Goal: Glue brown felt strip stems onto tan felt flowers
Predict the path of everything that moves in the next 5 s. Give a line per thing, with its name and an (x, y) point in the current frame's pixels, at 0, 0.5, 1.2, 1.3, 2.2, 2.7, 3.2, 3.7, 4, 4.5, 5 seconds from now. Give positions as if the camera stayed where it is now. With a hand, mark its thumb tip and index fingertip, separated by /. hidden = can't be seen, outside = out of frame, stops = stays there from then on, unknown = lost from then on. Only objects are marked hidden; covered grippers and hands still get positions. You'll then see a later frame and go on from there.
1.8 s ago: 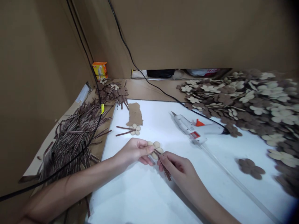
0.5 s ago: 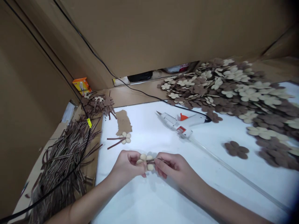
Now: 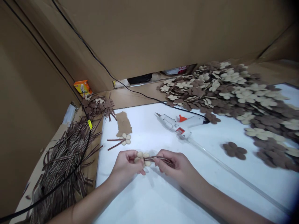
tan felt flower with two brown stems: (143, 159) (144, 158) (143, 156) (143, 157) (143, 158) (145, 161) (147, 164) (149, 161) (149, 166) (151, 160) (151, 165)
left hand: (149, 161)/(145, 164) (150, 156)/(147, 164) (148, 153)/(146, 160) (148, 154)/(146, 161) (146, 153)/(144, 163) (146, 158)/(141, 166) (148, 160)/(146, 169) (150, 162)/(149, 169) (151, 166)/(150, 172) (153, 168)/(150, 172) (157, 175)/(151, 176)
right hand: (155, 158)/(161, 169) (156, 155)/(158, 163) (158, 155)/(163, 164) (159, 155)/(163, 164) (173, 145)/(173, 151) (178, 152)/(179, 162) (152, 160)/(154, 168) (152, 160)/(156, 171) (153, 163)/(158, 175) (155, 158)/(160, 170) (153, 163)/(154, 167)

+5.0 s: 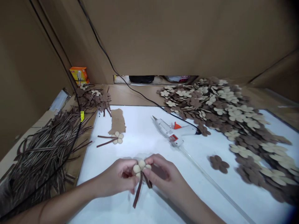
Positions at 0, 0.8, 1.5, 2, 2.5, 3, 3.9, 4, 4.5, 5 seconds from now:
tan felt flower with two brown stems: (142, 169) (141, 171) (144, 168) (143, 166) (142, 165) (136, 163) (137, 169) (135, 165) (132, 161) (130, 153)
left hand: (146, 180)/(140, 180) (145, 181)/(142, 186) (145, 181)/(138, 190) (143, 168)/(143, 178) (141, 167)/(137, 175) (140, 161)/(133, 170) (143, 168)/(134, 173) (142, 166)/(134, 171) (136, 157)/(132, 167) (131, 149)/(130, 158)
right hand: (144, 167)/(144, 170) (141, 171)/(144, 176) (144, 167)/(146, 174) (147, 162)/(149, 175) (143, 168)/(146, 173) (138, 175)/(140, 183) (133, 179)/(135, 188) (134, 178)/(138, 191) (133, 179)/(139, 192) (143, 171)/(143, 189)

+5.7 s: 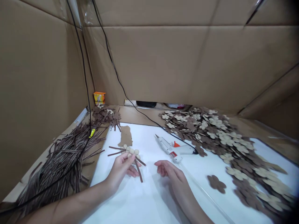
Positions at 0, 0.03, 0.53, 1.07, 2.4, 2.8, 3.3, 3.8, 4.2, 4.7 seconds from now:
tan felt flower with two brown stems: (133, 155) (134, 155) (144, 170) (145, 170) hidden hidden hidden hidden hidden hidden
left hand: (136, 153)/(136, 160) (136, 154)/(137, 161) (141, 160)/(146, 175) (148, 170)/(144, 177) unknown
right hand: (163, 160)/(156, 166) (163, 161)/(156, 165) (146, 169)/(142, 164) (146, 169)/(145, 164) (194, 131)/(187, 122) (193, 128)/(189, 126) (203, 118)/(200, 115) (138, 158)/(134, 158) (190, 151)/(175, 141) (183, 152)/(173, 144)

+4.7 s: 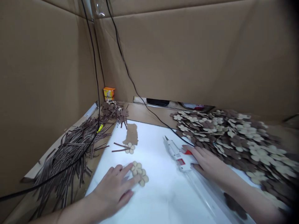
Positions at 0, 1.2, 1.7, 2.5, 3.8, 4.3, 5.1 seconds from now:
white hot glue gun: (184, 157) (172, 177) (173, 177) (172, 178) hidden (193, 159) (193, 159)
left hand: (129, 191)/(142, 176) (126, 188)/(139, 173) (125, 189)/(138, 174) (125, 188)/(138, 175) (97, 165)/(99, 168) (93, 144)/(90, 148) (95, 133)/(92, 139)
right hand: (195, 160)/(184, 149) (172, 179)/(168, 177) stops

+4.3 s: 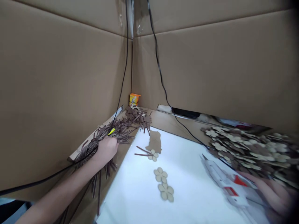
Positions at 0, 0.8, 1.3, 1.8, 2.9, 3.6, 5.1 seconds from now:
brown felt strip: hidden (138, 139) (162, 161) (162, 159) (155, 155) (159, 161) (149, 152)
left hand: (118, 143)/(116, 146) (133, 132)/(127, 137) (153, 154)/(147, 158) (154, 157)/(153, 163) (159, 153)/(158, 159) (163, 166)/(161, 170) (147, 148)/(143, 154)

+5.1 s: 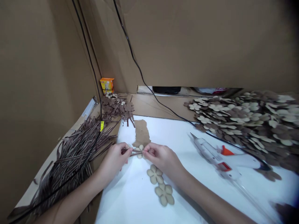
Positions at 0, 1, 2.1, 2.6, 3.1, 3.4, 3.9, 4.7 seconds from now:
brown felt strip: (136, 151) (136, 150) (136, 149) (152, 175) hidden hidden hidden hidden
left hand: (133, 148)/(130, 156) (129, 149)/(129, 149) (134, 150)/(136, 145) (152, 173)/(150, 180) (162, 183)/(154, 189) (160, 181)/(152, 189) (154, 177)/(150, 186) (157, 174)/(151, 176)
right hand: (145, 152)/(145, 155) (146, 152)/(145, 156) (146, 152)/(145, 155) (154, 175)/(154, 177) (161, 183)/(160, 187) (161, 181)/(159, 186) (164, 177)/(161, 181) (165, 182)/(158, 172)

